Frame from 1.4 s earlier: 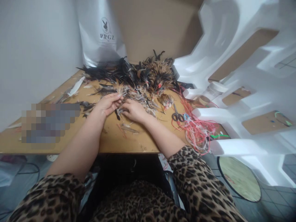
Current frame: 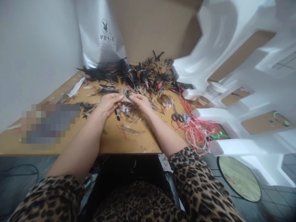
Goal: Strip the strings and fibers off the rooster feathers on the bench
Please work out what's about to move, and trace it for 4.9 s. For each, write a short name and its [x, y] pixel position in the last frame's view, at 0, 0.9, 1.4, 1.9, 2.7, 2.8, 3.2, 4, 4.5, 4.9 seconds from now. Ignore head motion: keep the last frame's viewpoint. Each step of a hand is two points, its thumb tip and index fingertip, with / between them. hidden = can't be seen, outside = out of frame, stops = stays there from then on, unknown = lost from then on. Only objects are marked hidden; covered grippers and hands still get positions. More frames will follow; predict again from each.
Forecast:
small bunch of brown rooster feathers: [124, 93] [126, 97] [128, 98] [121, 92] [125, 95] [125, 95] [123, 92] [126, 96] [125, 94] [126, 96]
left hand: [124, 98]/[124, 98] [128, 101]/[128, 101] [129, 104]/[129, 103] [122, 95]/[121, 96] [126, 102]/[128, 102] [126, 102]/[127, 101] [125, 99]/[125, 98] [128, 102]/[128, 102] stops
right hand: [130, 97]/[130, 99] [129, 98]/[132, 101] [128, 99]/[130, 101] [121, 111]/[118, 110] [131, 99]/[129, 97] [130, 98]/[129, 96] [132, 94]/[132, 100] [129, 97]/[130, 99] stops

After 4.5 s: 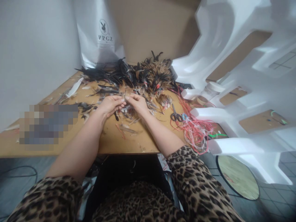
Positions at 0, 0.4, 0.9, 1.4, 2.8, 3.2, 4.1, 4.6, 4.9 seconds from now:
right hand: [126, 97]/[127, 99] [127, 98]/[128, 100] [135, 104]/[134, 105] [131, 101]/[132, 103] [131, 98]/[133, 98] [134, 96]/[134, 96] [133, 102]/[133, 104] [131, 104]/[132, 105] [131, 104]/[132, 106]

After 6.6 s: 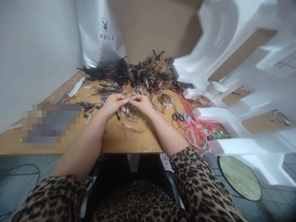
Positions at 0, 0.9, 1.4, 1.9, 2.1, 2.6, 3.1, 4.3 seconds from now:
right hand: [130, 101]/[130, 101] [131, 100]/[130, 99] [132, 100]/[132, 101] [134, 98]/[134, 96] [134, 95]/[133, 95] [128, 101]/[130, 101] [131, 98]/[132, 99] [142, 91]/[142, 93]

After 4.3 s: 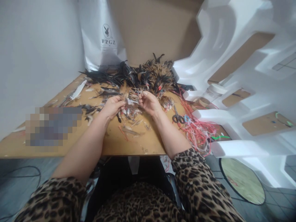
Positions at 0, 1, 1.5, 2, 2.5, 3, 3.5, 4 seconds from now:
small bunch of brown rooster feathers: [124, 95] [116, 90] [128, 100] [128, 108] [124, 95] [123, 95] [128, 98] [129, 99]
grey-brown feather: hidden [133, 101] [132, 100] [142, 97] [134, 97] [129, 101] hidden hidden
left hand: [127, 103]/[125, 103] [122, 97]/[121, 96] [129, 105]/[128, 105] [132, 116]/[131, 116] [127, 101]/[127, 100] [127, 99]/[125, 100] [129, 104]/[128, 105] [130, 103]/[128, 104]
right hand: [143, 94]/[143, 96] [135, 99]/[135, 101] [134, 101]/[133, 102] [148, 93]/[147, 96] [138, 97]/[138, 97] [133, 102]/[133, 102] [133, 99]/[134, 107] [131, 103]/[133, 106]

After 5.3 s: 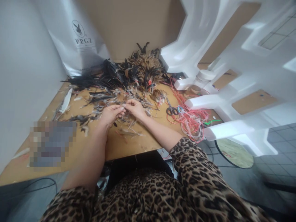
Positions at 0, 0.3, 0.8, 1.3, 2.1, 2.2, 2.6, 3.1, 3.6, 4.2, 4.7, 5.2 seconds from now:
small bunch of brown rooster feathers: [123, 103] [122, 103] [110, 99] [110, 98] [114, 99] [115, 99] [114, 99] [116, 101] [119, 103] [120, 103] [121, 102] [116, 99]
brown feather: hidden hidden hidden hidden [134, 97] [132, 97] [126, 100] [126, 100] [127, 100] hidden hidden hidden
left hand: [125, 109]/[124, 108] [125, 109]/[124, 108] [113, 104]/[112, 104] [113, 104]/[112, 104] [117, 106]/[116, 106] [117, 106]/[117, 106] [118, 106]/[116, 106] [120, 108]/[119, 108] [122, 110]/[121, 110] [122, 108]/[121, 108] [123, 108]/[122, 108] [119, 106]/[118, 106]
right hand: [123, 105]/[126, 105] [122, 105]/[126, 107] [138, 96]/[138, 97] [151, 98]/[151, 99] [139, 98]/[141, 99] [137, 98]/[139, 98] [130, 105]/[131, 104] [133, 105]/[133, 105] [133, 104]/[132, 104] [123, 106]/[124, 106] [123, 104]/[125, 106] [127, 101]/[128, 102]

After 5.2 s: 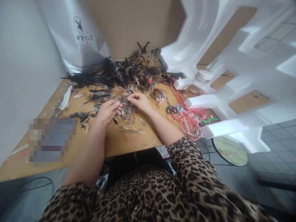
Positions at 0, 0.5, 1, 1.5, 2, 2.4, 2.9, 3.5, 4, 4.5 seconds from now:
left hand: [120, 103]/[119, 104] [115, 100]/[114, 101] [115, 100]/[114, 101] [115, 101]/[114, 101] [120, 105]/[120, 104] [123, 106]/[123, 105] [120, 104]/[119, 103] [122, 105]/[123, 104] [121, 104]/[120, 105] [118, 103]/[118, 103]
right hand: [128, 99]/[129, 100] [122, 112]/[126, 112] [126, 109]/[128, 111] [127, 109]/[127, 109] [128, 100]/[130, 100] [124, 102]/[126, 102] [125, 100]/[125, 101] [124, 101]/[125, 103] [127, 98]/[128, 99] [125, 101]/[125, 99]

